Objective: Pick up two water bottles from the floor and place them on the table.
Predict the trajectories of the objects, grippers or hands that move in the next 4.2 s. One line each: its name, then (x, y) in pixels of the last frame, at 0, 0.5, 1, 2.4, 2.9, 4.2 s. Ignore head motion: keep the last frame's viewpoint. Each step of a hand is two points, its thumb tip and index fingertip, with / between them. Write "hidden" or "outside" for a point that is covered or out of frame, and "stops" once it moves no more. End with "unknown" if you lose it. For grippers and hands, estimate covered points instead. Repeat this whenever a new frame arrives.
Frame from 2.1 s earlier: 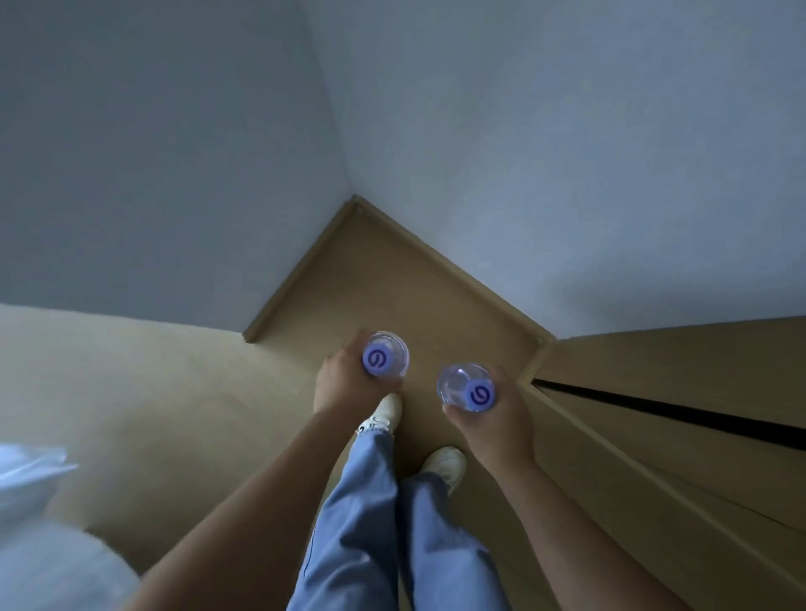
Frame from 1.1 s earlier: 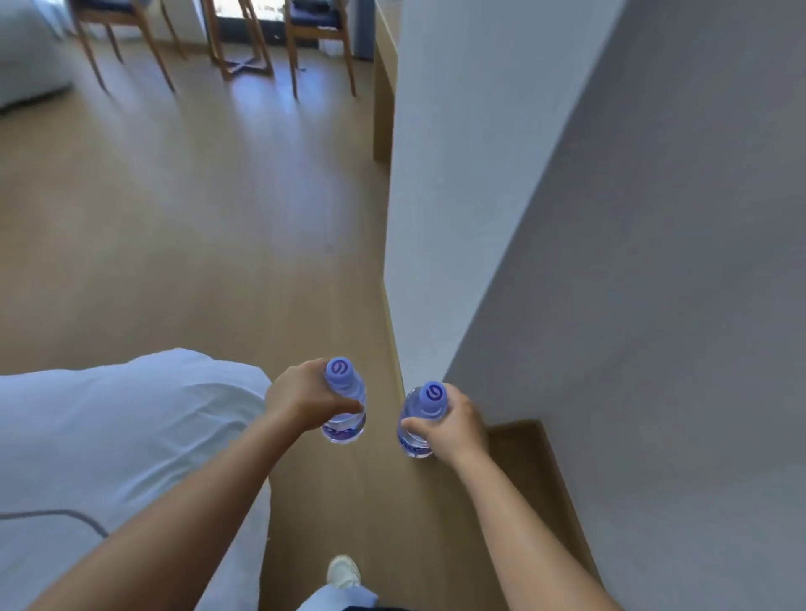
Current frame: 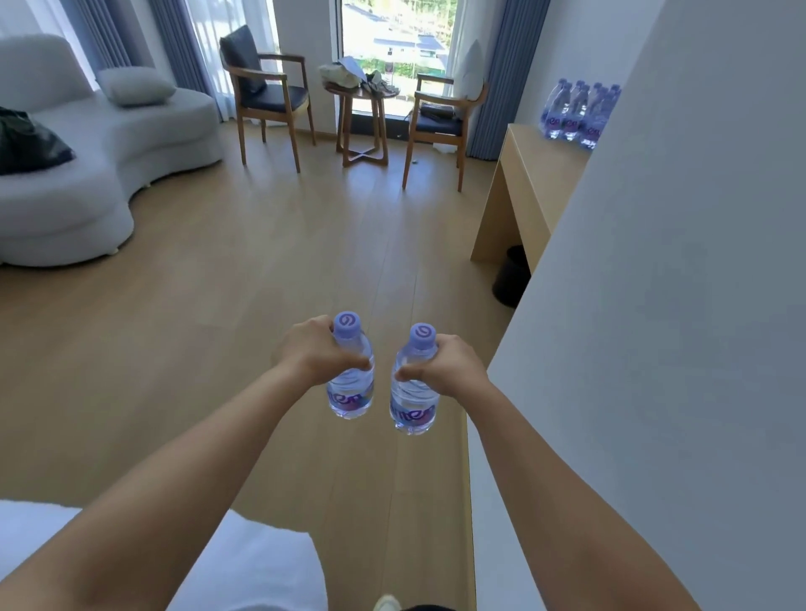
clear water bottle with purple cap: (350, 368) (362, 243) (382, 165) (542, 116) (562, 123) (562, 127)
clear water bottle with purple cap: (416, 380) (407, 257) (415, 178) (557, 126) (575, 133) (582, 136)
left hand: (371, 356)/(352, 350) (376, 238)/(362, 234) (391, 163)/(381, 161) (550, 112)/(548, 114) (569, 122)/(568, 122) (540, 153)/(553, 155)
right hand: (397, 372)/(410, 366) (393, 251)/(402, 248) (406, 173)/(416, 174) (552, 118)/(560, 125) (572, 125)/(579, 130) (558, 122)/(575, 121)

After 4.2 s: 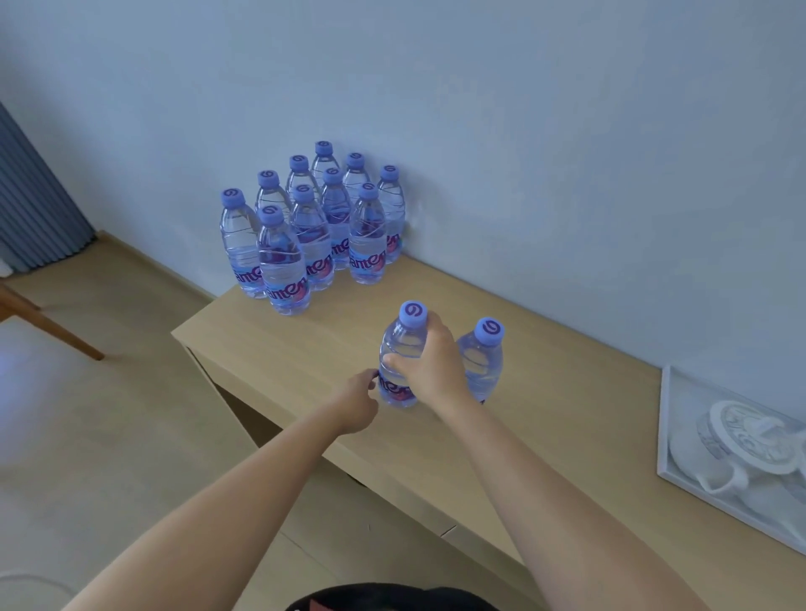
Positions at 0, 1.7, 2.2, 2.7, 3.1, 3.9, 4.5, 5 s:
clear water bottle with purple cap: (402, 357) (340, 253) (339, 250) (339, 251) (343, 239) stops
clear water bottle with purple cap: (476, 364) (476, 364) (476, 364) (476, 364) (476, 364) (467, 368) (388, 324) (308, 283)
left hand: (369, 400)/(378, 369) (340, 306)/(334, 301) (339, 304)/(333, 299) (340, 301)/(337, 305) (343, 320)/(342, 313) (417, 416)/(432, 377) (374, 393)/(372, 357) (304, 340)/(308, 318)
right hand: (386, 353)/(406, 319) (335, 258)/(346, 223) (330, 248)/(359, 233) (332, 246)/(354, 231) (344, 234)/(369, 223) (447, 368)/(484, 347) (370, 324)/(396, 310) (292, 287)/(313, 258)

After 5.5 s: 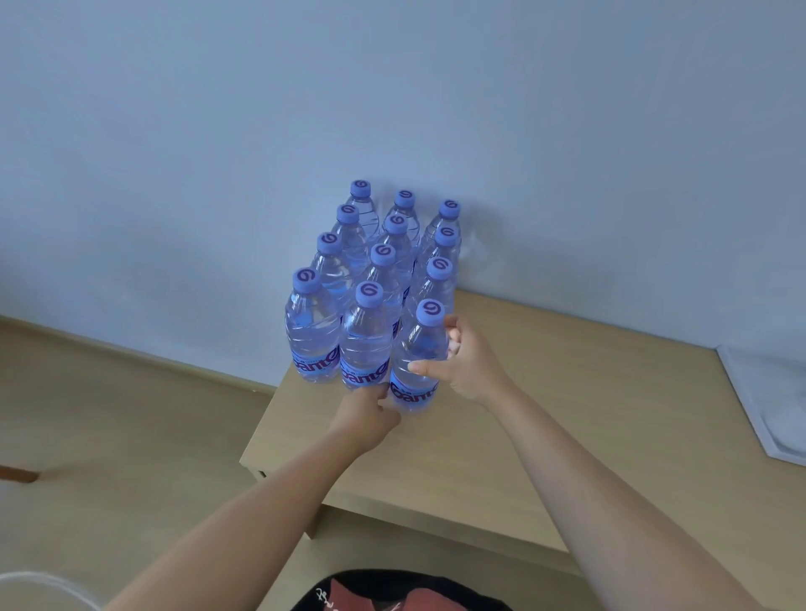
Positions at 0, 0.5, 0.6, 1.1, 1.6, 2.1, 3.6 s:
left hand: (394, 412)/(391, 383) (408, 425)/(406, 407) (407, 422)/(406, 402) (409, 413)/(407, 399) (320, 284)/(298, 251) (323, 289)/(306, 258) (384, 254)/(369, 256)
right hand: (407, 366)/(429, 325) (410, 364)/(427, 330) (409, 360)/(425, 324) (411, 360)/(422, 326) (399, 324)/(426, 300) (400, 318)/(425, 311) (403, 229)/(404, 233)

